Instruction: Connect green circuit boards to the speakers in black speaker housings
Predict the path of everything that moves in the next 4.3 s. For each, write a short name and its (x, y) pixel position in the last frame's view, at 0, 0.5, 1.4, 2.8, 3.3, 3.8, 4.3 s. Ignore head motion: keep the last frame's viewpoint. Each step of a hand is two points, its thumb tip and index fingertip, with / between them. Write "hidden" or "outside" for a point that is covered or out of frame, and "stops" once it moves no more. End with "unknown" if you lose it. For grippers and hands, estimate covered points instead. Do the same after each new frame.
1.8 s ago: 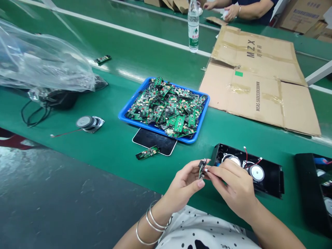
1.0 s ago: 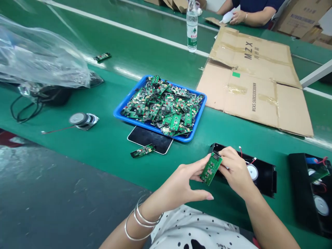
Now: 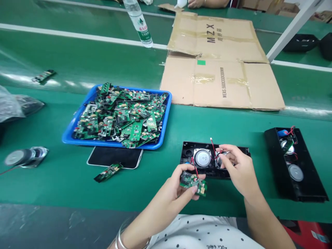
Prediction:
green circuit board: (193, 183) (199, 164) (203, 165) (200, 161) (202, 165) (206, 169) (203, 164)
left hand: (196, 184)/(194, 172) (198, 167)/(200, 159) (202, 171)/(208, 163) (200, 165)/(202, 158) (205, 167)/(207, 165) (204, 171)/(211, 170) (205, 168)/(208, 166)
right hand: (221, 154)/(220, 147) (213, 164)/(206, 165) (211, 164)/(208, 169) (218, 164)/(215, 165) (216, 168)/(210, 171) (214, 169)/(211, 173) (215, 166)/(213, 164)

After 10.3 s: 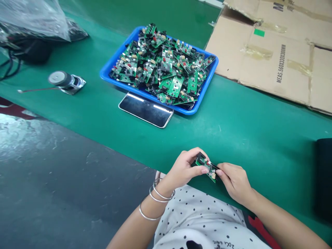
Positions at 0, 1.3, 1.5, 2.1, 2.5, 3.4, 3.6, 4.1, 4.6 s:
green circuit board: (206, 167) (213, 171) (214, 171) (214, 173) (213, 171) (209, 167) (212, 170) stops
black tweezers: (216, 168) (224, 167) (225, 169) (226, 170) (225, 168) (220, 165) (219, 166) (225, 168) (223, 167)
left hand: (212, 172)/(207, 165) (213, 174)/(218, 163) (212, 174)/(218, 164) (211, 176)/(218, 169) (212, 173)/(217, 167) (208, 168)/(212, 164) (211, 169)/(214, 165) stops
right hand: (219, 170)/(216, 176) (223, 171)/(218, 168) (225, 172)/(221, 170) (226, 172)/(222, 172) (225, 171)/(223, 174) (220, 168)/(219, 172) (221, 168)/(220, 174) (223, 170)/(221, 172) (224, 169)/(223, 175)

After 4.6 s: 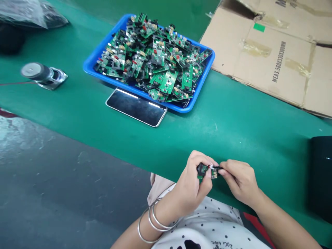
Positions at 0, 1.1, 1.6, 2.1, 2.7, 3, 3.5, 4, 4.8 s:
green circuit board: (207, 172) (206, 167) (206, 167) (199, 164) (199, 165) (200, 163) (215, 173) (223, 178) (224, 178)
black tweezers: (219, 168) (219, 164) (217, 164) (223, 157) (229, 151) (231, 148) (230, 155) stops
tiny white plastic connector: (211, 167) (210, 162) (209, 161) (216, 149) (222, 139) stops
left hand: (208, 173)/(213, 167) (207, 166)/(209, 162) (206, 165)/(209, 161) (200, 159)/(199, 159) (197, 165)/(200, 156) (197, 164)/(199, 145) (214, 178)/(229, 167) (213, 184)/(234, 170) (215, 183)/(232, 176)

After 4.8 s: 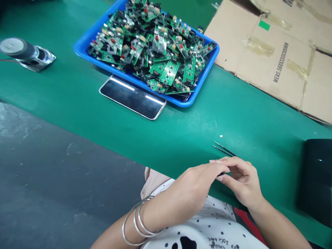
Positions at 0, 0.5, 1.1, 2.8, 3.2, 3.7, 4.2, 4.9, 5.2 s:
green circuit board: (221, 175) (211, 169) (193, 151) (185, 145) (189, 149) (170, 125) stops
black tweezers: (226, 150) (226, 150) (227, 149) (219, 150) (232, 151) (227, 150) (221, 140) stops
left hand: (212, 180)/(230, 173) (212, 171)/(221, 154) (193, 150)/(194, 131) (201, 64)/(203, 65) (189, 156)/(199, 145) (184, 71)/(191, 65) (210, 40)/(209, 35) (195, 40)/(191, 37) unknown
right hand: (216, 178)/(216, 166) (213, 182)/(213, 159) (227, 147)/(227, 143) (217, 150)/(215, 152) (222, 150)/(220, 147) (216, 150)/(215, 146) (241, 112)/(236, 109) (239, 83)/(240, 79) (241, 81)/(242, 78)

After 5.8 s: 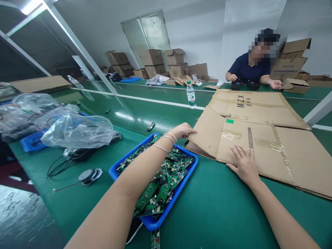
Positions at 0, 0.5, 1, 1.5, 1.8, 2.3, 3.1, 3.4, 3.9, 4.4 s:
flattened cardboard box: (251, 124) (252, 123) (248, 119) (245, 118) (247, 122) (247, 123) (253, 125) (253, 124) (253, 125) (251, 126)
green circuit board: (186, 142) (186, 142) (186, 142) (189, 137) (164, 128) (157, 128) hidden hidden hidden hidden
green circuit board: (151, 127) (151, 127) (151, 127) (151, 127) (154, 126) (159, 124) hidden hidden hidden hidden
left hand: (197, 132)/(195, 133) (213, 115)/(210, 118) (186, 139)/(184, 140) (191, 136)/(190, 134) (164, 130)/(162, 129) (161, 127)/(158, 126) (193, 132)/(190, 130) (191, 133)/(189, 132) unknown
right hand: (228, 161)/(231, 149) (232, 159)/(229, 150) (238, 149)/(237, 143) (238, 149)/(237, 143) (238, 151)/(236, 144) (236, 151)/(234, 147) (233, 157)/(231, 153) (234, 158)/(231, 155) (231, 159)/(229, 159) (229, 160)/(226, 160)

